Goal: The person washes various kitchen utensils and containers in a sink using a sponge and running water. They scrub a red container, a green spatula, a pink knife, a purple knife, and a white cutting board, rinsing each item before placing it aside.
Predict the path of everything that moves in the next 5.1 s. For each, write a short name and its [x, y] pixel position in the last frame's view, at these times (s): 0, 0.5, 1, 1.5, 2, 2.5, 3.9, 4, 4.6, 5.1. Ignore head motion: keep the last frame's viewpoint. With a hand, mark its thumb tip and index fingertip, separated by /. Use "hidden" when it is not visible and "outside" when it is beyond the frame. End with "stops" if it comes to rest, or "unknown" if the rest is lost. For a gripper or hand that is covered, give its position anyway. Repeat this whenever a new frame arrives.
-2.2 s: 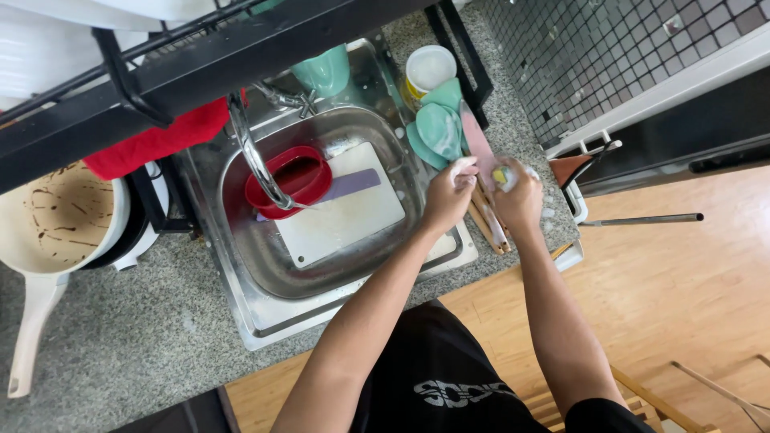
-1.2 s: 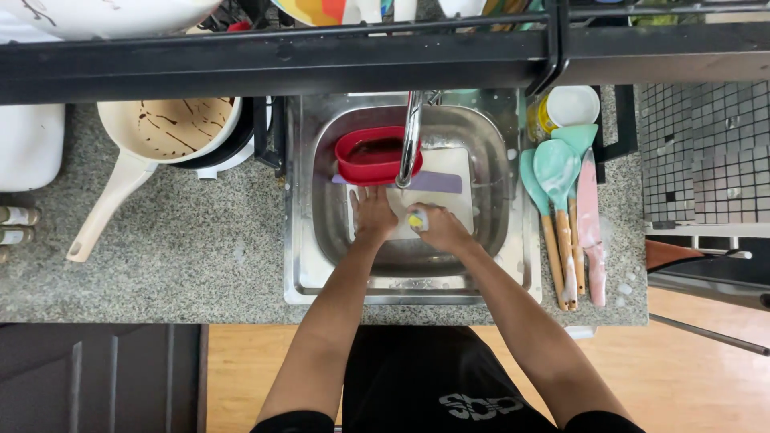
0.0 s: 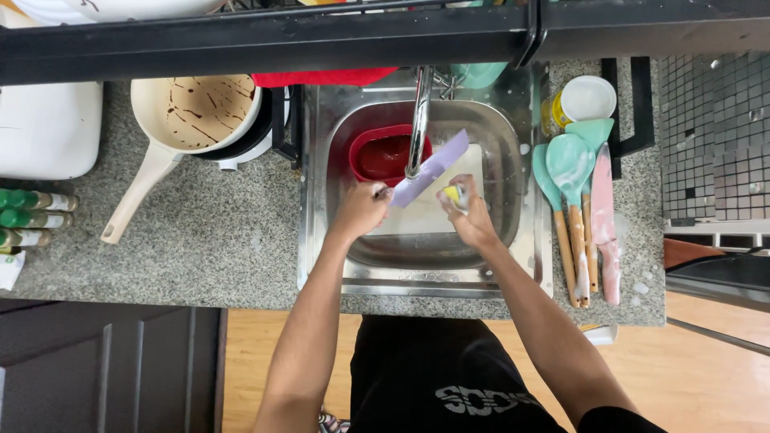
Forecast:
yellow sponge: [454, 195] [435, 200] [474, 191] [514, 148] [522, 151] [496, 180] [565, 212] [581, 215] [622, 223] [621, 220]
purple knife: [419, 180] [446, 177] [463, 198] [462, 203] [466, 201] [482, 178] [574, 179] [593, 178] [607, 210] [599, 210]
left hand: [392, 191]/[391, 199] [410, 201]/[415, 215] [436, 210]/[436, 217] [440, 209]/[440, 222] [453, 221]/[455, 208] [459, 224]/[450, 190] [533, 221]/[527, 186] [547, 225]/[545, 191] [577, 238]/[578, 207] [519, 219]/[526, 203]
right hand: [440, 196]/[453, 183] [432, 210]/[428, 190] [470, 218]/[463, 184] [501, 172]/[509, 142] [506, 168]/[514, 143] [481, 197]/[472, 178] [571, 205]/[583, 194] [567, 206]/[587, 194] [618, 231]/[619, 198] [611, 227]/[624, 199]

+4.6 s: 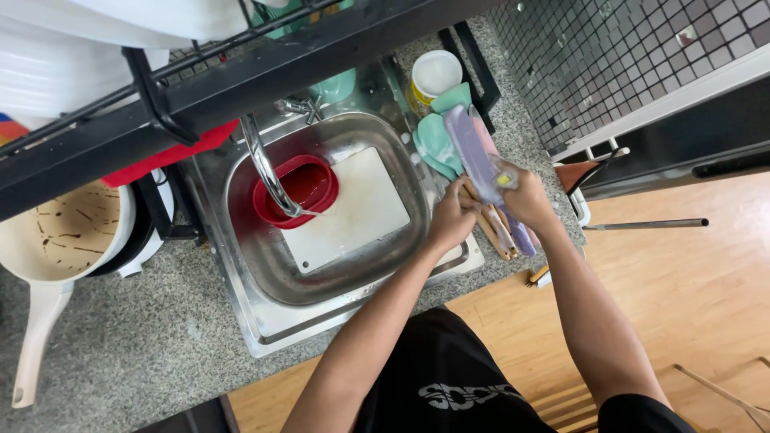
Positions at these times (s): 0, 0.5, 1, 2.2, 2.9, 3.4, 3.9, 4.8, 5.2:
yellow sponge: [504, 179] [495, 180] [347, 230] [363, 200] [353, 233] [376, 183] [425, 90] [389, 158] [375, 185]
red oval container: [295, 189] [295, 189] [295, 189] [334, 208] [336, 192] [349, 189] [386, 148] [377, 157] [362, 196]
left hand: [475, 207]/[467, 179] [419, 212]/[420, 195] [323, 227]/[301, 206] [281, 198]/[294, 191] [306, 212]/[304, 195] [322, 200]/[318, 192] [376, 157]/[347, 134] [369, 182]/[340, 146] [365, 216]/[331, 189]
right hand: [504, 188]/[493, 158] [491, 190]/[489, 161] [343, 237]/[330, 220] [349, 200]/[351, 174] [359, 241]/[332, 228] [379, 193]/[371, 171] [411, 91]/[424, 69] [414, 75]/[414, 61] [361, 201]/[363, 186]

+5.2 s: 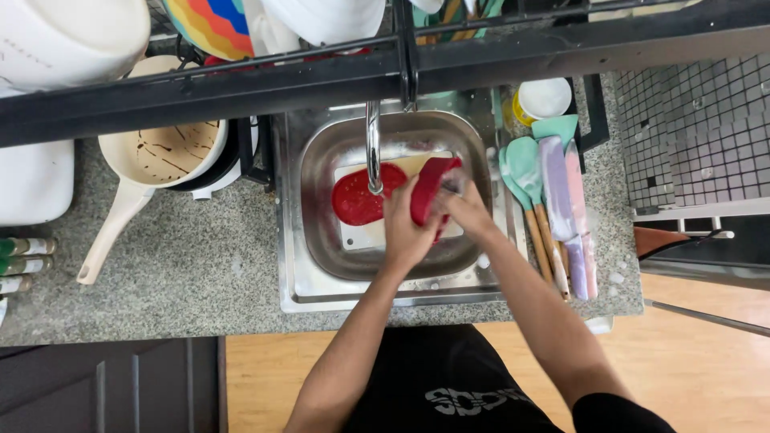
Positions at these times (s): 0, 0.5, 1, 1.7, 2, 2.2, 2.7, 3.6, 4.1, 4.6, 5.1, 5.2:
yellow sponge: [452, 184] [434, 220] [425, 235] [456, 203] [467, 185] [431, 244] [443, 223] [448, 214] [466, 188] [452, 191] [502, 227] [512, 219]
red oval container: [433, 191] [433, 189] [434, 201] [435, 199] [436, 204] [440, 197] [442, 199] [438, 205] [439, 212] [442, 203] [459, 230] [463, 230]
left hand: [438, 211]/[413, 175] [412, 207]/[425, 197] [407, 209]/[421, 205] [418, 203]/[430, 197] [416, 203]/[430, 199] [413, 198]/[430, 195] [406, 202]/[429, 200] [404, 201]/[423, 201] [412, 194]/[437, 205] [419, 202]/[434, 204] [435, 216]/[428, 185] [434, 219]/[436, 211]
right hand: [435, 195]/[440, 182] [435, 219]/[423, 209] [424, 222]/[419, 214] [448, 219]/[447, 213] [456, 209]/[449, 201] [428, 247]/[422, 235] [440, 242]/[430, 244] [455, 234]/[439, 228] [465, 207]/[455, 192] [455, 182]/[445, 177] [490, 248]/[466, 227] [500, 226]/[473, 213]

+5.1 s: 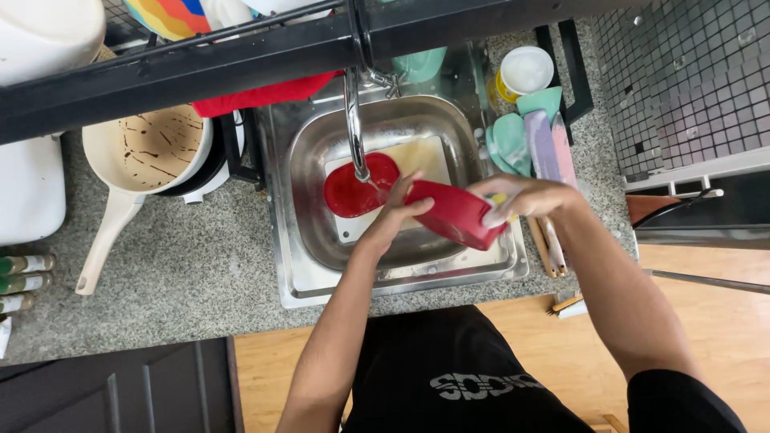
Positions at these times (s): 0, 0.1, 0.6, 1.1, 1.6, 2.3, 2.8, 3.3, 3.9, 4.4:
yellow sponge: [497, 206] [507, 197] [456, 149] [443, 169] [432, 209] [472, 146] [505, 144] [486, 186] [467, 191] [438, 200]
red oval container: [455, 213] [459, 213] [440, 197] [436, 199] [432, 168] [440, 183] [454, 182] [437, 159] [442, 170] [447, 179]
left hand: [430, 201]/[420, 171] [429, 203]/[431, 196] [435, 198]/[440, 199] [423, 194]/[435, 181] [398, 181]/[412, 166] [402, 178]/[418, 177] [414, 181]/[435, 176] [405, 176]/[420, 164] [420, 181]/[431, 164] [409, 192]/[423, 185]
right hand: [487, 227]/[462, 209] [495, 205]/[468, 195] [456, 157]/[448, 134] [441, 173]/[429, 154] [426, 227]/[413, 213] [470, 159]/[465, 133] [511, 149]/[510, 123] [469, 194]/[492, 175] [476, 189]/[460, 175] [445, 176]/[438, 176]

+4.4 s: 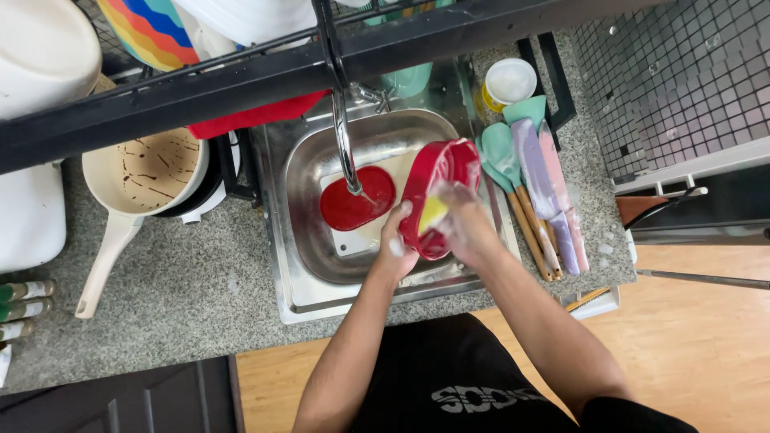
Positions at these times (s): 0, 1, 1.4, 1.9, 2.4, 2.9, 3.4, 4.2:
yellow sponge: [433, 213] [434, 211] [424, 237] [514, 180] [572, 162] [549, 165] [413, 205] [421, 208]
red oval container: [440, 192] [429, 191] [431, 188] [469, 180] [547, 178] [536, 185] stops
red oval lid: [357, 198] [357, 198] [357, 198] [357, 198] [357, 198] [357, 198] [357, 198] [383, 195]
left hand: [404, 206]/[418, 199] [392, 199]/[408, 193] [394, 189]/[419, 189] [428, 182]/[456, 181] [516, 209]/[511, 177] [498, 209]/[485, 175] [373, 225]/[367, 208] [377, 221]/[378, 212]
right hand: [438, 189]/[432, 189] [436, 221]/[426, 218] [427, 244]/[411, 232] [513, 194]/[517, 181] [568, 171]/[579, 153] [546, 179]/[553, 148] [397, 217]/[410, 197] [411, 215]/[414, 199]

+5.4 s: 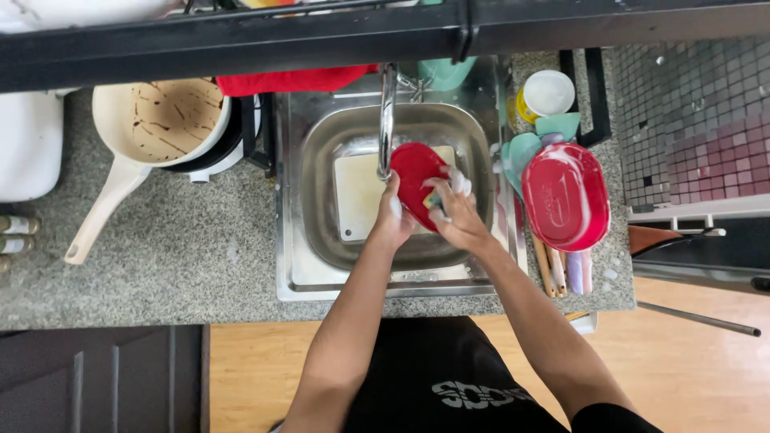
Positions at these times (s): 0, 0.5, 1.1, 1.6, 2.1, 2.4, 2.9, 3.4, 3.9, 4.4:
yellow sponge: [436, 200] [441, 202] [470, 190] [462, 182] [453, 185] [471, 214] [476, 190] [453, 169] [449, 182] [432, 213]
red oval lid: [419, 183] [429, 178] [453, 204] [458, 210] [467, 214] [439, 193] [449, 208] [448, 215] [454, 208] [463, 194]
left hand: [390, 171]/[414, 168] [394, 164]/[430, 165] [420, 175]/[457, 182] [421, 179]/[460, 186] [422, 182]/[459, 188] [394, 176]/[426, 171] [446, 178]/[420, 163] [420, 181]/[456, 179] [426, 172]/[474, 177] [429, 164]/[483, 165]
right hand: [432, 212]/[430, 184] [445, 211]/[440, 194] [475, 201]/[462, 184] [463, 190]/[456, 168] [454, 196]/[445, 175] [470, 223]/[465, 210] [462, 202]/[467, 183] [450, 178]/[452, 146] [449, 205]/[450, 184] [435, 230]/[429, 207]

